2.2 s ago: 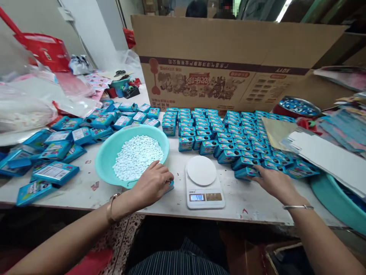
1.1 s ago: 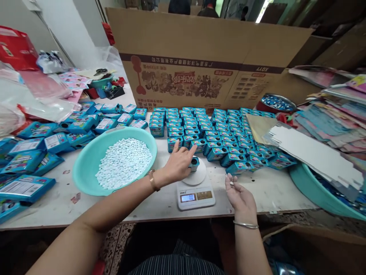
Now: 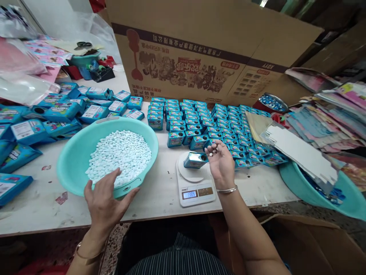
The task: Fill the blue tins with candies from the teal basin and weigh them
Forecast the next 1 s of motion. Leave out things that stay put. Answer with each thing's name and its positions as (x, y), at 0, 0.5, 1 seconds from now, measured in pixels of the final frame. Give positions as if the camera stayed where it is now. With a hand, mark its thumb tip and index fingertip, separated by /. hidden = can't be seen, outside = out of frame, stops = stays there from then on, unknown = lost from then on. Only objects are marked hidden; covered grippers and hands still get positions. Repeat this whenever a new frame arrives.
left hand: (133, 184)/(120, 167) (144, 188)/(134, 171) (73, 200)/(29, 195)
right hand: (217, 144)/(217, 143) (190, 143)/(184, 140) (124, 177)/(125, 174)

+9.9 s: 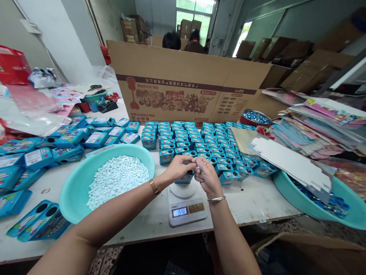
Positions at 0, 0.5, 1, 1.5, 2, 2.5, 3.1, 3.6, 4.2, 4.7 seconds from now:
blue candy tin: (185, 176) (186, 176) (185, 175) (210, 166) (209, 171) stops
blue candy tin: (29, 219) (29, 219) (29, 219) (29, 219) (29, 219) (37, 216) (44, 174) (76, 170) (114, 177) (112, 167)
blue candy tin: (46, 223) (46, 223) (46, 223) (46, 223) (46, 223) (52, 220) (60, 181) (88, 177) (119, 181) (114, 175)
handful of white candies: (198, 169) (211, 171) (231, 182) (257, 196) (220, 181) (183, 166) hidden hidden hidden hidden
left hand: (198, 165)/(200, 165) (189, 166)/(190, 168) (192, 171)/(190, 168) (212, 176)/(211, 170) (198, 196)/(188, 161) (58, 220)/(8, 214) (68, 180)/(36, 171) (87, 180)/(66, 168) (109, 190)/(115, 175) (111, 181)/(111, 162)
right hand: (197, 158)/(195, 162) (211, 160)/(207, 163) (235, 173)/(230, 175) (261, 188)/(256, 189) unknown

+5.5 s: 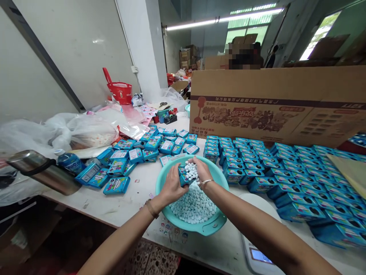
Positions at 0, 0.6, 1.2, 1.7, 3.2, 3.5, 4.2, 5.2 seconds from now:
blue candy tin: (185, 169) (182, 183) (184, 182) (186, 173) (184, 179) (186, 175) stops
blue candy tin: (185, 179) (183, 190) (184, 190) (186, 181) (185, 185) (187, 182) (187, 181) (188, 184)
left hand: (186, 186)/(181, 164) (180, 198)/(186, 173) (182, 197)/(185, 173) (187, 186)/(182, 165) (184, 189)/(181, 175) (185, 187)/(182, 168) (187, 185)/(181, 164) (191, 190)/(183, 166)
right hand: (192, 155)/(189, 162) (194, 165)/(195, 168) (193, 170)/(191, 171) (190, 154)/(190, 159) (187, 166)/(185, 171) unknown

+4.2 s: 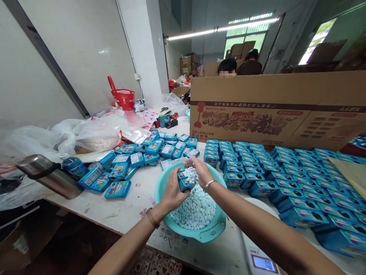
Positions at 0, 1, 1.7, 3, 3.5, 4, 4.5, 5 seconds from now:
blue candy tin: (186, 175) (187, 176) (183, 188) (189, 186) (192, 185) (220, 185) (266, 203) (269, 209)
blue candy tin: (187, 183) (188, 185) (182, 199) (186, 198) (190, 197) (228, 202) (277, 219) (256, 254)
handful of white candies: hidden hidden hidden (206, 171) (208, 168) (283, 200) outside outside
left hand: (187, 187)/(181, 167) (191, 192)/(182, 168) (190, 210)/(183, 178) (190, 210)/(187, 179) (194, 208)/(189, 177) (234, 215)/(222, 180) (282, 230)/(271, 209) (264, 268)/(252, 242)
right hand: (191, 152)/(187, 161) (198, 156)/(188, 161) (211, 178)/(198, 167) (202, 157)/(204, 163) (207, 159)/(209, 163) (275, 187)/(283, 193) outside outside

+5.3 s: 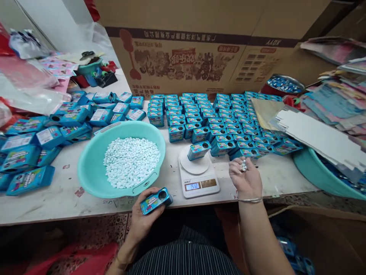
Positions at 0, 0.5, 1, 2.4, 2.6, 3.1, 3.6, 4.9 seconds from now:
blue candy tin: (199, 150) (199, 150) (199, 150) (199, 150) (199, 150) (199, 150) (201, 150) (226, 156)
blue candy tin: (156, 201) (164, 189) (165, 188) stops
handful of white candies: (243, 165) (229, 139) (217, 133) hidden hidden (273, 185) (277, 191) hidden
left hand: (163, 204)/(157, 193) (171, 189)/(165, 182) (170, 189)/(165, 180) (165, 196)/(156, 179) (165, 182)/(158, 162) (195, 155)/(194, 135) (203, 153)/(206, 136) (169, 191)/(168, 172)
right hand: (243, 156)/(246, 160) (233, 124)/(230, 133) (227, 116)/(219, 127) (204, 139)/(206, 146) (221, 131)/(220, 139) (279, 177)/(271, 182) (285, 183)/(274, 187) (233, 145)/(236, 150)

